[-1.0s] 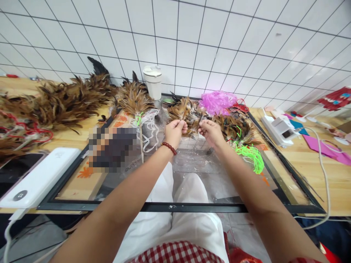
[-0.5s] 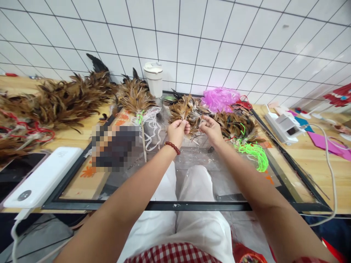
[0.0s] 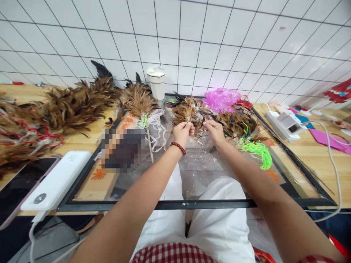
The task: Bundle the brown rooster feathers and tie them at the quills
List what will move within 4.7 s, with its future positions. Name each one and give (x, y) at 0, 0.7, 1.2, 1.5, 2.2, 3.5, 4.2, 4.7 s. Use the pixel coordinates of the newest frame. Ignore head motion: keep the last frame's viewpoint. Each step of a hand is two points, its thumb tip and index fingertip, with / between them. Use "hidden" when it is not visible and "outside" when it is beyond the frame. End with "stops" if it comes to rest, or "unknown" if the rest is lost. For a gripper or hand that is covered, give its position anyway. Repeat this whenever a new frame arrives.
small bunch of brown rooster feathers: (189, 114) (188, 113) (190, 119) (184, 113) (183, 112) (193, 119) (194, 114) (196, 116)
single dark brown feather: hidden hidden hidden hidden hidden hidden (200, 118) (209, 117)
left hand: (190, 123)/(192, 126) (192, 122)/(193, 127) (198, 128)/(198, 133) (188, 119)/(190, 123) (186, 119)/(188, 121) (197, 128)/(198, 131) (195, 123)/(196, 128) (198, 125)/(198, 130)
right hand: (203, 123)/(204, 129) (197, 126)/(198, 127) (198, 125)/(199, 124) (202, 127)/(199, 126) (201, 126)/(201, 119) (206, 123)/(203, 124) (197, 125)/(200, 121) (211, 115)/(212, 118)

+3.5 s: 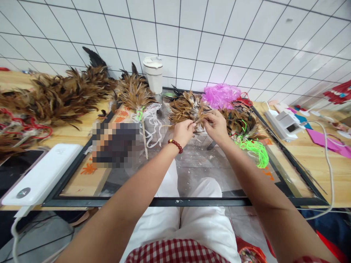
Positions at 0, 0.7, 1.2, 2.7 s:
single dark brown feather: hidden (198, 113) (207, 112) (200, 115)
right hand: (204, 119)/(201, 120) (195, 120)/(198, 116) (210, 110)/(210, 114) (199, 117)/(201, 120)

